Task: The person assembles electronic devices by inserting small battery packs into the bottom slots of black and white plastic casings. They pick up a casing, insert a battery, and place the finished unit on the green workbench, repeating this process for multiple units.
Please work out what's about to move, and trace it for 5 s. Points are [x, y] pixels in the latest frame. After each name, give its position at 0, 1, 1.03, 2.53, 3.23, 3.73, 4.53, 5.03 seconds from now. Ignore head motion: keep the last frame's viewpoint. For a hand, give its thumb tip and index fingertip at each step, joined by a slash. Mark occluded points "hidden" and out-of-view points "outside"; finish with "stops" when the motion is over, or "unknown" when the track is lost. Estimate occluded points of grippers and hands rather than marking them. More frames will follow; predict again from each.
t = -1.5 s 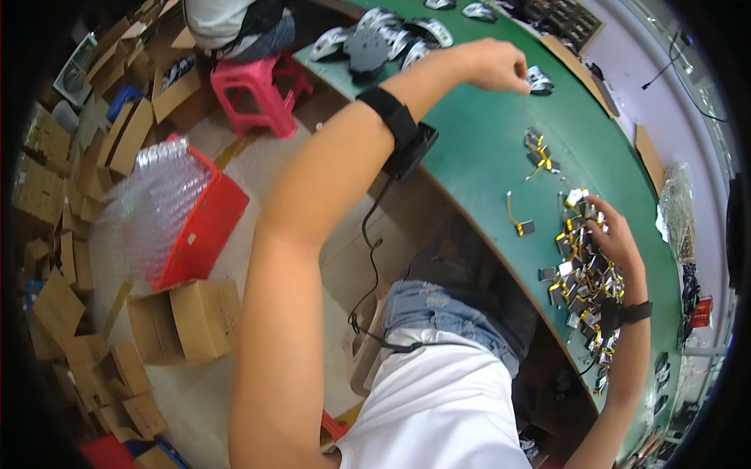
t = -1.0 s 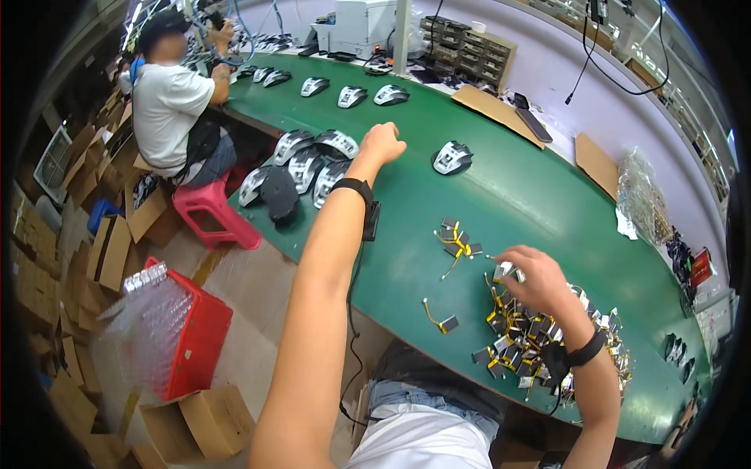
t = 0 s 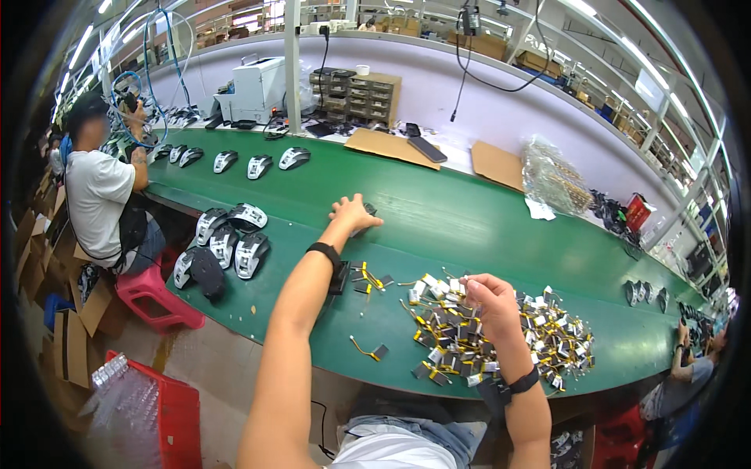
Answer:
black and white mouse casing: [366, 215] [492, 197] [493, 195] [500, 215] [505, 197] [533, 181] [485, 181] [485, 204]
small wired battery pack: [472, 285] hidden hidden [505, 268] hidden hidden [519, 229] [511, 237]
left hand: [378, 225]/[355, 201] [489, 215]/[483, 192] [490, 216]/[484, 194] [479, 197]/[494, 198] [465, 187]/[481, 173] [488, 201]/[479, 157] [434, 172]/[456, 155] [448, 187]/[477, 187]
right hand: [471, 284]/[464, 283] [504, 252]/[507, 253] [503, 251]/[507, 250] [499, 269]/[503, 258] [503, 256]/[508, 240] [490, 259]/[473, 260] [508, 243]/[510, 229] [497, 247]/[506, 229]

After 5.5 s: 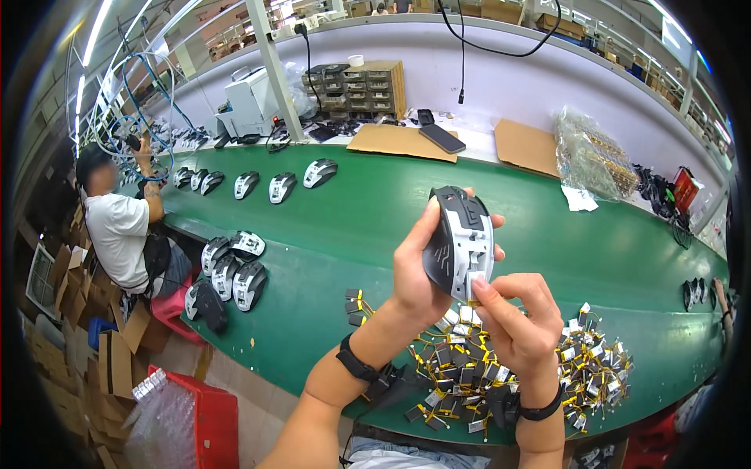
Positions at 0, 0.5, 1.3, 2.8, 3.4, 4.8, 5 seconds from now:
black and white mouse casing: [459, 244] [461, 243] [468, 249] [423, 220] [455, 224] stops
black and white mouse casing: [320, 172] [320, 172] [320, 172] [320, 172] [351, 174] [320, 434] hidden
small wired battery pack: [476, 285] [476, 287] [488, 286] [429, 232] [454, 239] [454, 239] hidden
left hand: [425, 200]/[473, 194] [425, 199]/[475, 190] [439, 208]/[483, 199] [420, 201]/[431, 209] [360, 187]/[350, 169] [393, 190]/[414, 193] [432, 230]/[445, 215]
right hand: [477, 306]/[478, 282] [471, 308]/[479, 295] [496, 305]/[503, 297] [508, 339]/[510, 327] [457, 292]/[463, 289] [541, 362]/[544, 358] [523, 341]/[529, 334]

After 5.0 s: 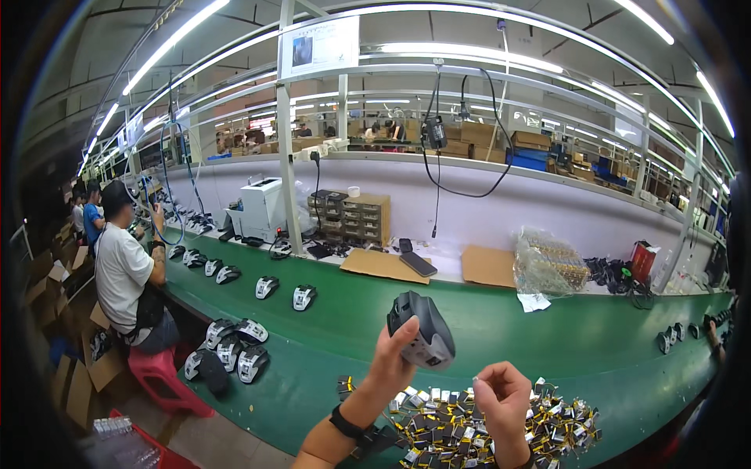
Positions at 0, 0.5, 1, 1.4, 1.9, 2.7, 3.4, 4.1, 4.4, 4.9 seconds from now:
black and white mouse casing: [421, 331] [449, 311] [469, 318] [474, 326] [467, 323] [468, 326] [450, 324] [433, 318] [431, 319] [438, 328]
small wired battery pack: hidden hidden [503, 368] [502, 371] [505, 357] [500, 363] [470, 339] [449, 343] stops
left hand: [412, 319]/[420, 312] [447, 345]/[456, 302] [469, 363]/[464, 305] [475, 368]/[468, 309] [465, 361]/[462, 304] [470, 363]/[467, 312] [408, 305]/[428, 297] [414, 295]/[446, 305] [416, 289]/[447, 306] [432, 301]/[455, 316]
right hand: [475, 384]/[479, 380] [474, 364]/[482, 366] [485, 353]/[492, 358] [483, 356]/[490, 359] [481, 351]/[483, 346] [477, 354]/[482, 353] [473, 346]/[475, 328] [448, 355]/[454, 338] [443, 360]/[448, 344] [447, 356]/[459, 348]

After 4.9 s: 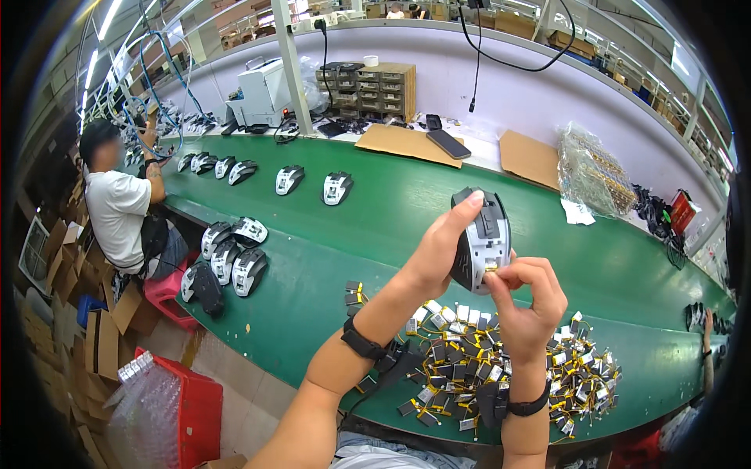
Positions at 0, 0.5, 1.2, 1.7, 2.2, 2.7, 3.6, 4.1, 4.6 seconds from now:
black and white mouse casing: [482, 240] [471, 228] [452, 222] [453, 220] [455, 241] stops
black and white mouse casing: [337, 188] [337, 188] [337, 188] [337, 188] [337, 188] [358, 187] [310, 375] [429, 346] [356, 311]
small wired battery pack: [490, 267] [490, 255] [473, 237] [465, 243] [457, 250] stops
small wired battery pack: hidden hidden hidden hidden hidden [463, 327] [510, 289] [511, 283] [513, 277]
left hand: [473, 196]/[502, 221] [452, 186]/[488, 206] [422, 185]/[466, 196] [445, 186]/[466, 201] [430, 211]/[419, 201] [364, 184]/[328, 169] [473, 285]/[485, 246] [504, 330]/[509, 267] [471, 242]/[483, 243]
right hand: [487, 280]/[505, 271] [494, 275]/[506, 270] [468, 290]/[478, 251] [525, 280]/[529, 258] [493, 326]/[495, 320] [462, 331]/[461, 329] [515, 280]/[516, 295] [535, 263]/[532, 268] [510, 281]/[512, 280]

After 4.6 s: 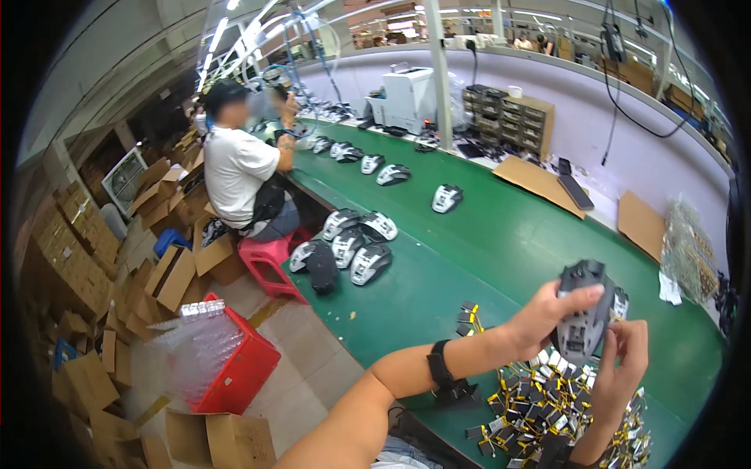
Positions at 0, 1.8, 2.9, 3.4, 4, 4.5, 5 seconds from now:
black and white mouse casing: [583, 311] [504, 233] [546, 229] [587, 200] [616, 334] [621, 304] [623, 282]
small wired battery pack: hidden hidden [633, 393] [644, 403] [617, 393] [623, 358] hidden
left hand: [596, 290]/[600, 295] [513, 266]/[517, 269] [512, 214]/[524, 214] [502, 198]/[524, 198] [603, 330]/[613, 334] [588, 308]/[609, 315] [588, 291]/[600, 285]
right hand: [609, 335]/[611, 335] [605, 263]/[602, 256] [626, 399]/[634, 396] [635, 419]/[638, 413] [629, 401]/[634, 389] [613, 344]/[624, 338] [611, 342]/[612, 345]

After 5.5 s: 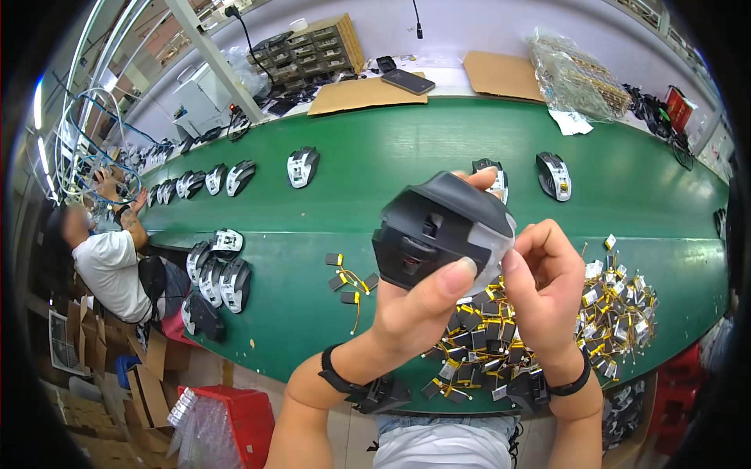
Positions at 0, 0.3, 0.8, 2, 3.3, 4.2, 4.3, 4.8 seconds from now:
black and white mouse casing: [445, 234] [447, 239] [464, 254] [462, 249] [447, 236] [428, 214] [426, 214] [417, 213]
small wired battery pack: hidden hidden [539, 267] [532, 261] hidden [491, 240] [481, 251] [463, 253]
left hand: [463, 267]/[456, 168] [470, 286]/[454, 155] [489, 307]/[474, 171] [494, 299]/[470, 173] [467, 272]/[468, 170] [403, 178]/[448, 175] [403, 180]/[442, 177] [410, 190]/[437, 177]
right hand: [502, 255]/[513, 257] [509, 252]/[519, 258] [508, 249]/[520, 256] [501, 240]/[514, 250] [492, 240]/[493, 234] [505, 239]/[499, 219] [481, 248]/[489, 236] [471, 251]/[478, 251]

